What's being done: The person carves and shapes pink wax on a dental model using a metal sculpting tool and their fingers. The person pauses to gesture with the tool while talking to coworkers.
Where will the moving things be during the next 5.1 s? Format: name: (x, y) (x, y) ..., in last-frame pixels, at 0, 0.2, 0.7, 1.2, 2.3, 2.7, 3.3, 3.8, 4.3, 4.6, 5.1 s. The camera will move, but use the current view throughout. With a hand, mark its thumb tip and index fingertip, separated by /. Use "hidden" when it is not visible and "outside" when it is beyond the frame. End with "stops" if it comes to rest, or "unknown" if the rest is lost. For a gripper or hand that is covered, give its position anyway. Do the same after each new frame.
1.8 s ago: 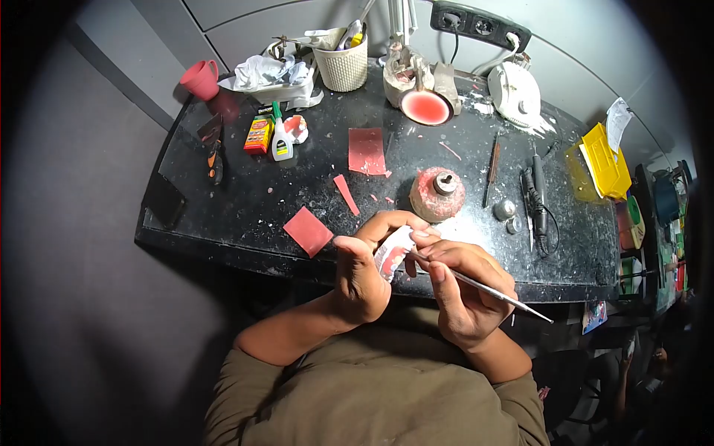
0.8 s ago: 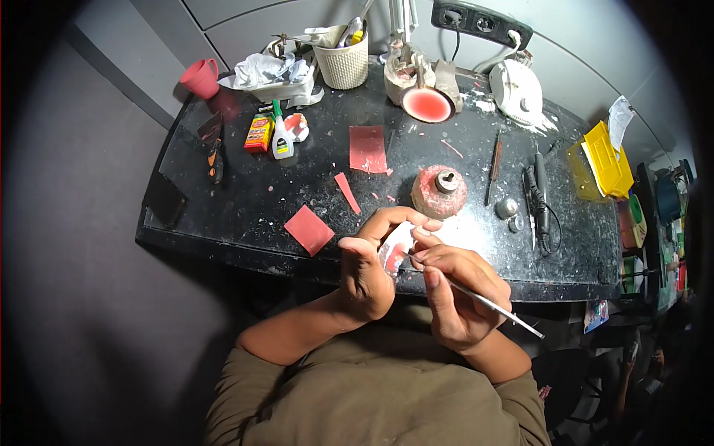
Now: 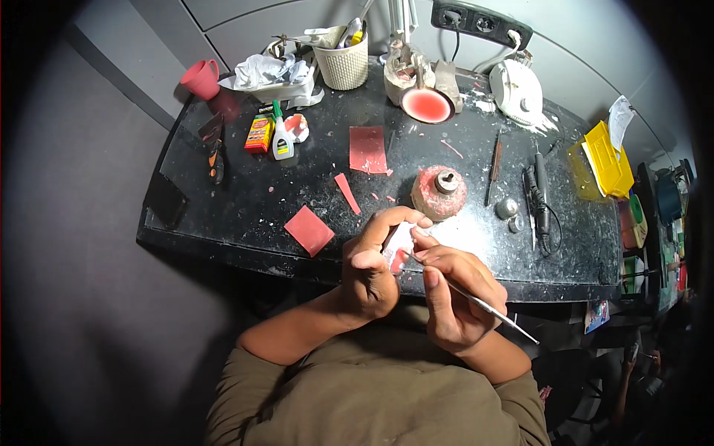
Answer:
white dental model with pink wax: (398, 248) (400, 249) (391, 250) (393, 248) (390, 245) (394, 257) (390, 290) (392, 286) (389, 276) (393, 254) (396, 240)
slim metal sculpting tool: (473, 299) (476, 293) (501, 280) (468, 300) (469, 299) (492, 273) (484, 273) (487, 268) (494, 262) (522, 250) (508, 279)
left hand: (357, 265)/(415, 217) (378, 250)/(411, 212) (339, 232)/(423, 233) (339, 237)/(420, 224) (339, 237)/(416, 227) (336, 207)/(421, 251) (355, 198)/(414, 317) (356, 196)/(413, 309) (350, 196)/(419, 298) (337, 219)/(421, 248) (422, 269)/(396, 218)
right hand: (431, 264)/(430, 256) (433, 261)/(433, 255) (460, 261)/(461, 253) (418, 268)/(428, 257) (416, 270)/(421, 260) (440, 260)/(441, 255) (431, 283)/(428, 277) (435, 280)/(431, 278) (445, 271)/(442, 271) (493, 267)/(485, 265) (456, 260)/(462, 248)

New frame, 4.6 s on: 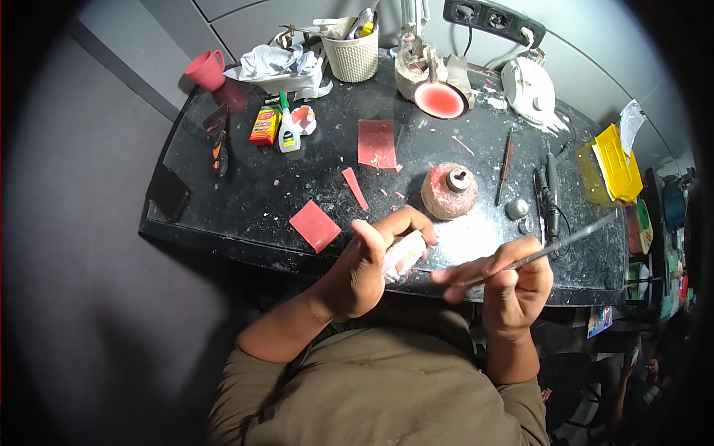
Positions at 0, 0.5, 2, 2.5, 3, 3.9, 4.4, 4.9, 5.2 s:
white dental model with pink wax: (404, 255) (407, 240) hidden hidden hidden (288, 178) (359, 248) (359, 250) (390, 275)
slim metal sculpting tool: (535, 255) (520, 285) hidden hidden hidden (645, 354) (584, 309) (575, 297) (531, 321)
left hand: (348, 217)/(431, 248) (433, 270)/(408, 217) (318, 89)/(290, 74) unknown
right hand: (507, 272)/(497, 269) (468, 262)/(475, 250) unknown

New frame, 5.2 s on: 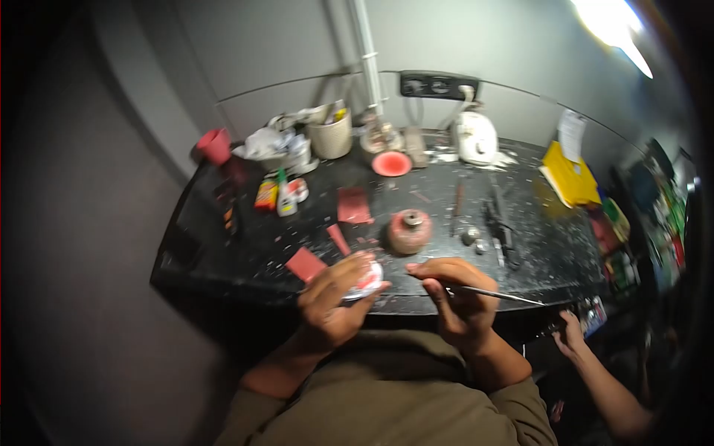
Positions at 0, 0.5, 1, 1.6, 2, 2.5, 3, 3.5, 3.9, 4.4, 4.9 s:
slim metal sculpting tool: (476, 291) (451, 310) (452, 309) (451, 312) (455, 308) (447, 308) (451, 306) (448, 310) (464, 277) (446, 302) (446, 305)
left hand: (381, 288)/(367, 266) (387, 284)/(377, 267) (384, 284)/(378, 265) (377, 284)/(379, 268) (383, 286)/(380, 266) (387, 284)/(377, 262) (388, 286)/(377, 262) (388, 289)/(378, 263) (380, 286)/(374, 253) (341, 244)/(389, 270) (339, 246)/(392, 272)
right hand: (423, 280)/(423, 270) (398, 292)/(398, 279) (397, 289)/(397, 278) (395, 292)/(395, 280) (397, 286)/(399, 275) (399, 284)/(401, 272) (401, 283)/(402, 274) (397, 288)/(398, 279) (424, 264)/(418, 259) (397, 296)/(398, 283) (396, 297)/(395, 287)

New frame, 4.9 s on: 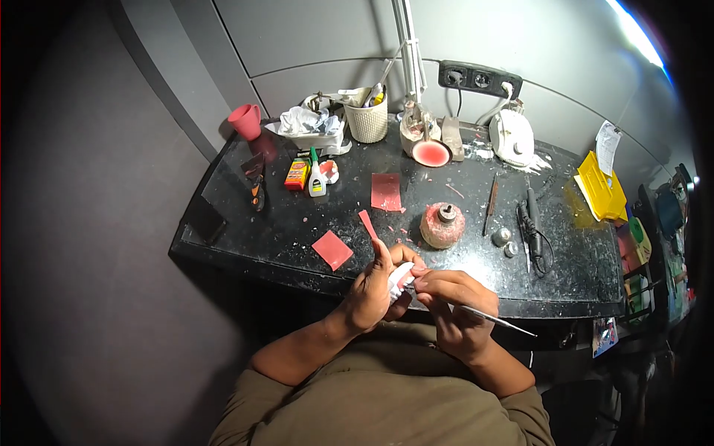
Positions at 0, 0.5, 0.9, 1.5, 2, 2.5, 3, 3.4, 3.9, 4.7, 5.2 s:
white dental model with pink wax: (400, 280) (397, 279) (397, 276) (392, 281) (387, 293) (387, 290) (389, 277) stops
slim metal sculpting tool: (473, 310) (469, 308) (466, 303) (461, 313) (464, 304) (456, 311) (460, 304) (461, 305) (461, 301) (460, 294) (459, 292)
left hand: (369, 237)/(419, 268) (366, 241)/(417, 268) (375, 252)/(409, 265) (368, 246)/(408, 272) (360, 236)/(415, 301) (355, 239)/(404, 295) (349, 248)/(406, 269) (351, 263)/(399, 261) (348, 254)/(404, 262) (357, 262)/(401, 265) (359, 262)/(396, 263)
right hand: (422, 295)/(423, 286) (415, 294)/(418, 284) (413, 290)/(416, 280) (410, 297)/(412, 289) (410, 297)/(412, 289) (405, 299)/(407, 291) (409, 288)/(413, 280) (407, 290)/(410, 283) (408, 288)/(412, 283) stops

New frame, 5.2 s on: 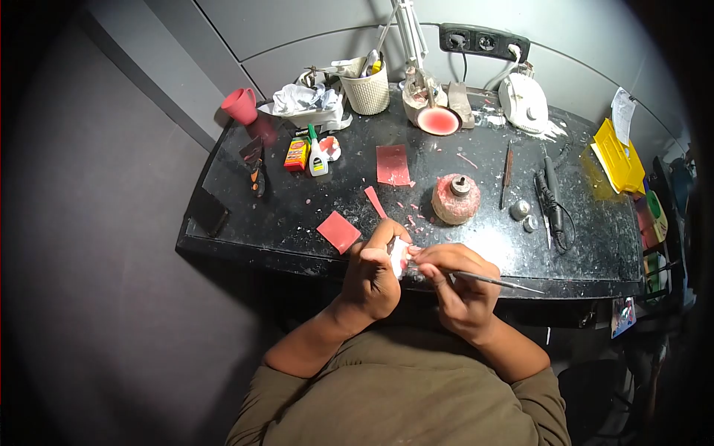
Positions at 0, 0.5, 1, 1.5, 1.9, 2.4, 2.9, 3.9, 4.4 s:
white dental model with pink wax: (399, 258) (397, 254) (415, 378) (397, 249) (405, 253) (402, 259) (422, 274) (413, 286) (411, 287)
slim metal sculpting tool: (477, 278) (463, 282) (532, 203) (497, 227) stops
flat-handled metal carving knife: (544, 221) (544, 221) (544, 221) (544, 221) (544, 221) (563, 215) (544, 330) (514, 337) (516, 328)
left hand: (363, 249)/(407, 244) (367, 249)/(403, 240) (343, 396)/(447, 324) (416, 275)/(390, 232) (426, 273)/(416, 241) (421, 282)/(411, 249) (438, 297)/(432, 261) (422, 319)/(424, 267) (406, 305)/(420, 271)
right hand: (421, 270)/(425, 262) (417, 278)/(420, 275) (514, 235)/(532, 250) (571, 231)/(577, 231) (555, 230)/(557, 226) (570, 228)/(573, 228) (485, 298)/(495, 278) (445, 311)/(458, 295) (450, 305)/(457, 291)

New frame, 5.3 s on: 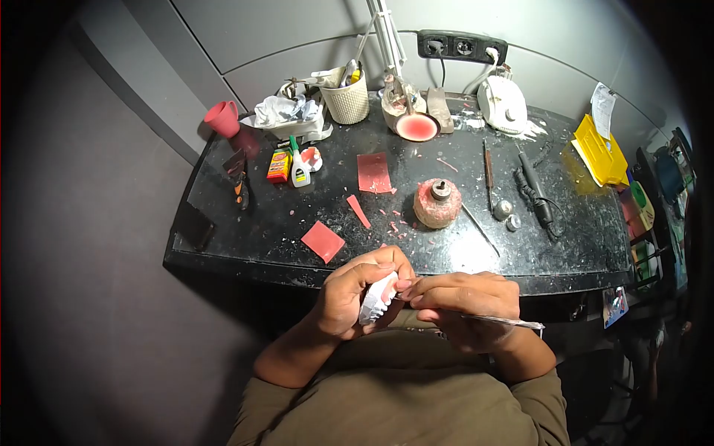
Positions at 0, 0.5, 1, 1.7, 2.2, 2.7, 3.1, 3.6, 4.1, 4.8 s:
white dental model with pink wax: (379, 298) (380, 297) (377, 266) (413, 248) (417, 254) (421, 260) (425, 265) (452, 251) (448, 251) (437, 245)
flat-handled metal carving knife: (474, 317) (473, 299) (534, 251) (491, 309) (501, 319) (514, 332) (538, 276) (540, 267) (540, 266) (571, 239)
left hand: (383, 258)/(400, 285) (382, 258)/(400, 284) (386, 291)/(367, 248) (428, 272)/(409, 212) unknown
right hand: (416, 312)/(418, 299) (420, 308)/(420, 298) (506, 264)/(498, 256) (461, 312)/(452, 280) unknown

